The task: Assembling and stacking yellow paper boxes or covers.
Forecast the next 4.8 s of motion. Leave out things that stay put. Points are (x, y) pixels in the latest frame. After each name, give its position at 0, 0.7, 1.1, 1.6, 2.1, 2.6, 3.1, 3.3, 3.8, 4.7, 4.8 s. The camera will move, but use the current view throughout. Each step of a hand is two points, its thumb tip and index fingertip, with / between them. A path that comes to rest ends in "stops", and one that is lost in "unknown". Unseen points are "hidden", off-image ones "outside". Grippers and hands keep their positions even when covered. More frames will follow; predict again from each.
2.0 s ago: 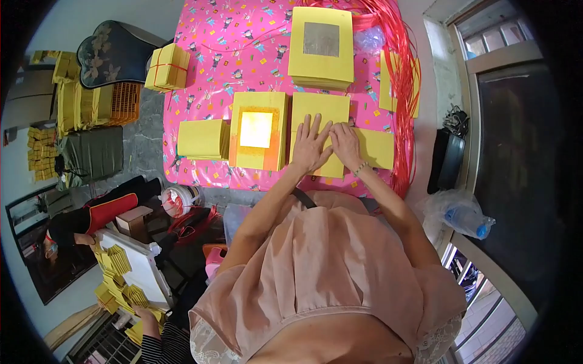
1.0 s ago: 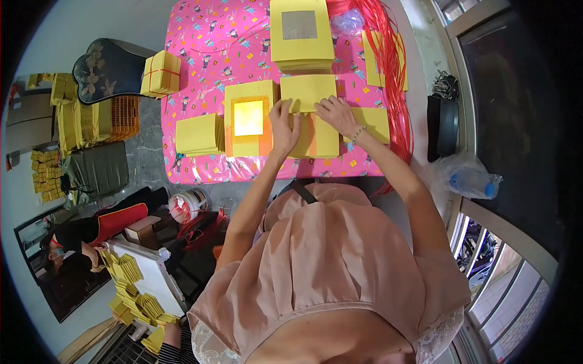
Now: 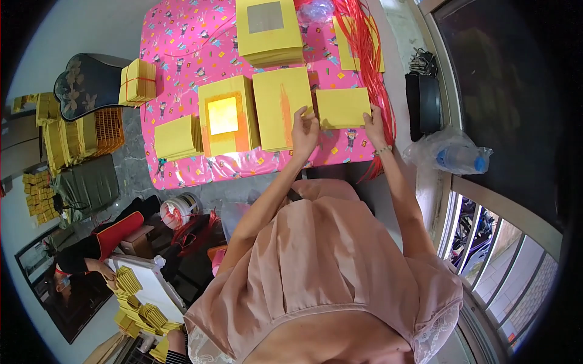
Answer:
yellow paper sheets with orange stripe: (281, 106) (281, 106) (281, 106) (281, 106) (281, 106) (265, 112) (266, 111) (265, 110) (255, 99) (257, 76) (258, 73)
left hand: (316, 120)/(307, 108) (335, 154)/(342, 131) (332, 153)/(339, 129) (339, 155)/(343, 134) (286, 152)/(287, 137) (284, 149)/(284, 140) (282, 146)/(284, 141) (281, 145)/(284, 140) (282, 133)/(282, 120) (297, 113)/(290, 90) (296, 113)/(290, 90)
right hand: (364, 113)/(367, 105) (363, 117)/(367, 108) (361, 117)/(365, 108) (359, 113)/(363, 101) (307, 148)/(305, 134) (306, 138)/(310, 137) (307, 136)/(311, 136) (306, 136)/(311, 137) (305, 123)/(309, 119) (285, 76)/(285, 69) (284, 79)/(283, 71)

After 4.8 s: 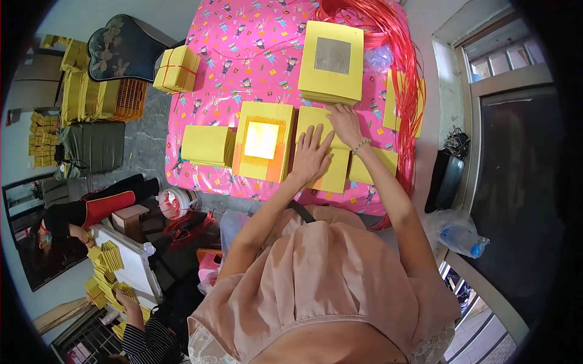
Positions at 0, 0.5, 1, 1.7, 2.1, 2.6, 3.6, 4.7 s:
yellow paper sheets with orange stripe: (324, 126) (324, 127) (326, 128) (325, 130) (324, 127) (328, 127) (371, 163) (374, 165)
right hand: (328, 117)/(329, 108) (328, 117)/(328, 109) (335, 138)/(337, 135) (332, 148)/(336, 146) (334, 149)/(336, 138) (340, 149)/(342, 139) (383, 169)/(387, 161) (387, 170)/(396, 161)

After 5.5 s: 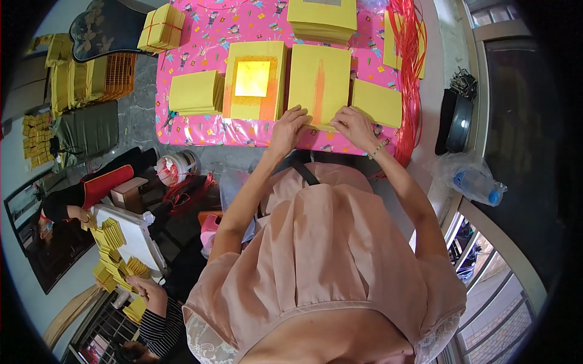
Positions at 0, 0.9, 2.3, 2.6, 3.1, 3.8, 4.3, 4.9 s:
yellow paper sheets with orange stripe: (319, 86) (318, 79) (319, 53) (320, 57) (323, 56) (321, 60) stops
left hand: (306, 127)/(309, 117) (308, 118)/(307, 115) (331, 97)/(329, 69) unknown
right hand: (333, 125)/(338, 123) (333, 122)/(336, 115) (324, 57)/(324, 48) (324, 57)/(325, 48) (331, 83)/(337, 83) (330, 86)/(336, 82) (335, 88)/(332, 77) (339, 82)/(338, 73)

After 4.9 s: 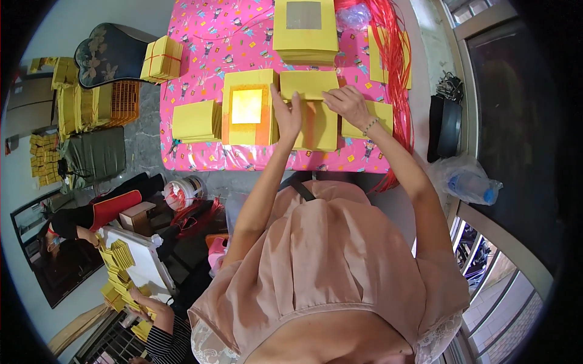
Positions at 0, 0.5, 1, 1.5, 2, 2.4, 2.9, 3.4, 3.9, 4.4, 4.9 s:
yellow paper sheets with orange stripe: (309, 85) (358, 104) (368, 120) stops
yellow paper sheets with orange stripe: (316, 127) (316, 127) (316, 127) (316, 127) (316, 127) (316, 127) (306, 112) (305, 111) (304, 111) (299, 95) (299, 82)
left hand: (298, 96)/(274, 84) (335, 117)/(322, 96) (352, 130)/(341, 106) (351, 132)/(340, 107) (340, 143)/(340, 121) (306, 150)/(306, 131) (302, 149)/(304, 133) (302, 148)/(303, 135) (303, 146)/(304, 134) (305, 130)/(304, 118) (317, 124)/(319, 97)
right hand: (328, 102)/(326, 94) (379, 120)/(382, 114) (385, 134)/(390, 129) (366, 133)/(373, 115) (366, 133)/(371, 116) (336, 145)/(336, 131) (326, 146)/(330, 143) (327, 139)/(332, 140) (327, 137)/(333, 139) (326, 123)/(328, 117) (325, 76)/(325, 71)

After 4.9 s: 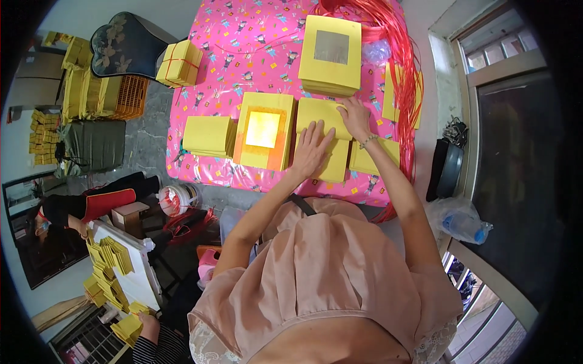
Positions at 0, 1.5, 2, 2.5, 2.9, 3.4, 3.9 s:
yellow paper sheets with orange stripe: (324, 118) (326, 119) (326, 121) (325, 120) (325, 113) (336, 113) (375, 152)
left hand: (327, 154)/(333, 129) (333, 155)/(332, 129) (333, 158)/(328, 129) (326, 155)/(320, 124) (312, 133)/(319, 120) (326, 132)/(334, 119) (359, 173)/(368, 166)
right hand: (340, 108)/(341, 103) (335, 114)/(336, 107) (333, 139)/(336, 137) (329, 141)/(332, 131) (331, 137)/(332, 130) (358, 123)/(358, 116) (388, 163)/(392, 155)

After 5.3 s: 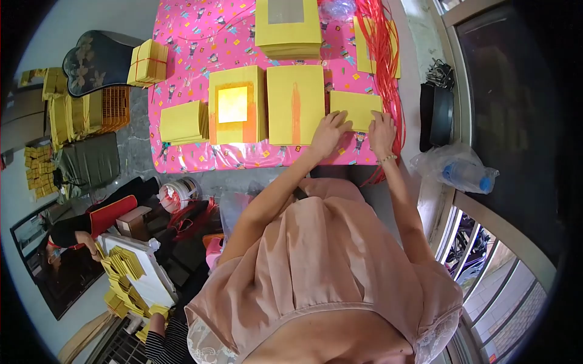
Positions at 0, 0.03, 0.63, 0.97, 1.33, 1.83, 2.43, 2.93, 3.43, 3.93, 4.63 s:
yellow paper sheets with orange stripe: (295, 104) (295, 104) (295, 104) (295, 104) (282, 108) (281, 107) (281, 107) (281, 105) (272, 90) (279, 74) (280, 69)
left hand: (342, 134)/(349, 124) (342, 134)/(349, 124) (291, 146)/(293, 127) (290, 146)/(293, 129) (290, 145)/(291, 130) (289, 141)/(290, 134) (289, 139)/(290, 134) (289, 138)/(288, 133) (291, 126)/(288, 108) (307, 115)/(305, 89) (307, 112)/(305, 88)
right hand: (373, 122)/(374, 112) (373, 121)/(374, 112) (315, 146)/(311, 135) (316, 145)/(313, 134) (316, 143)/(316, 137) (315, 134)/(319, 134) (315, 133)/(319, 133) (314, 133)/(318, 132) (312, 107)/(313, 103) (308, 70)/(307, 64) (303, 74)/(300, 66)

